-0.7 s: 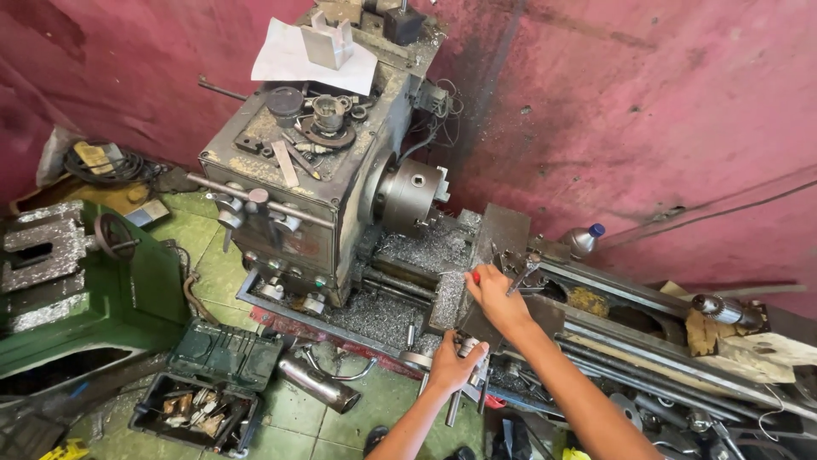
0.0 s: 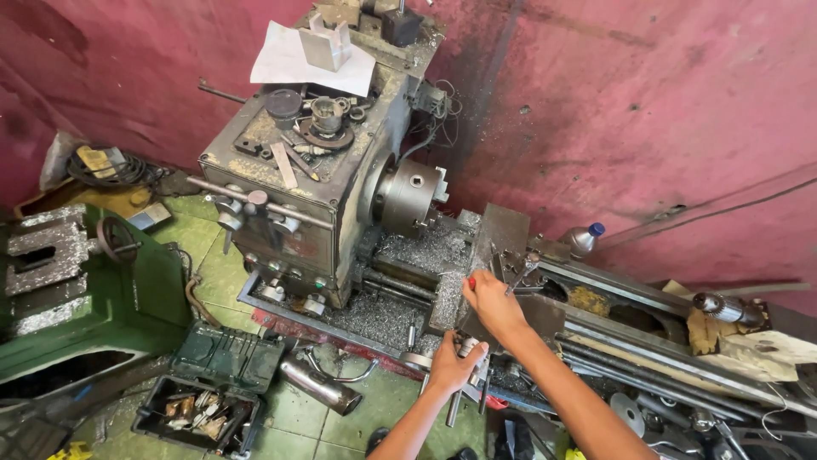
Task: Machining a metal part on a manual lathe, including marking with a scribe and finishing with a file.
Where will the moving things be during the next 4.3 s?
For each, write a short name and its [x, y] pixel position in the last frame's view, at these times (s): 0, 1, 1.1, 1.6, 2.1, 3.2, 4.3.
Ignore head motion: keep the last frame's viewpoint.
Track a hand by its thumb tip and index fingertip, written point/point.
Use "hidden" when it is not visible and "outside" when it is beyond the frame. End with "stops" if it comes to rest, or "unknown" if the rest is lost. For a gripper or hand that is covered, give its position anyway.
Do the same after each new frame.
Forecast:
red-handled metal tool: [472, 282] [478, 281] [474, 284] [478, 283] [470, 291] [471, 289] [467, 310]
right hand: [463, 285]/[474, 291] [482, 296]/[476, 283] [471, 293]/[477, 292] [464, 286]/[472, 293] [459, 289]/[468, 299] [466, 298]/[472, 289] [463, 312]/[466, 297]

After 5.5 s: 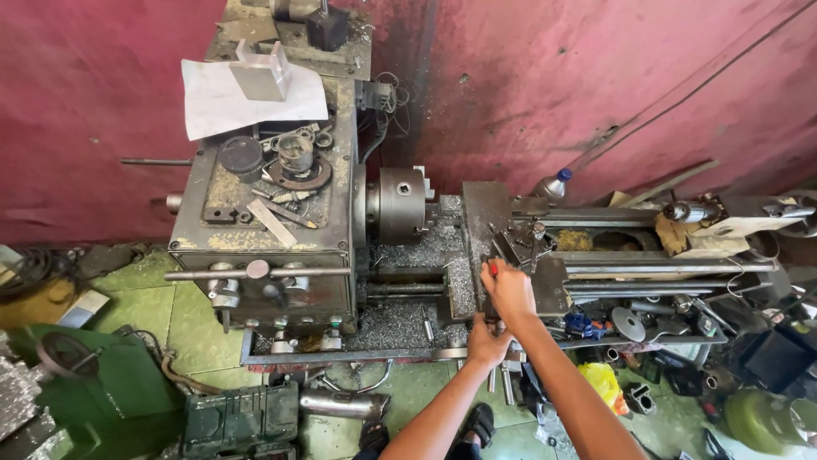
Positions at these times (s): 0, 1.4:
red-handled metal tool: [494, 268] [497, 291]
right hand: [480, 269]/[487, 268] [487, 295]/[487, 291]

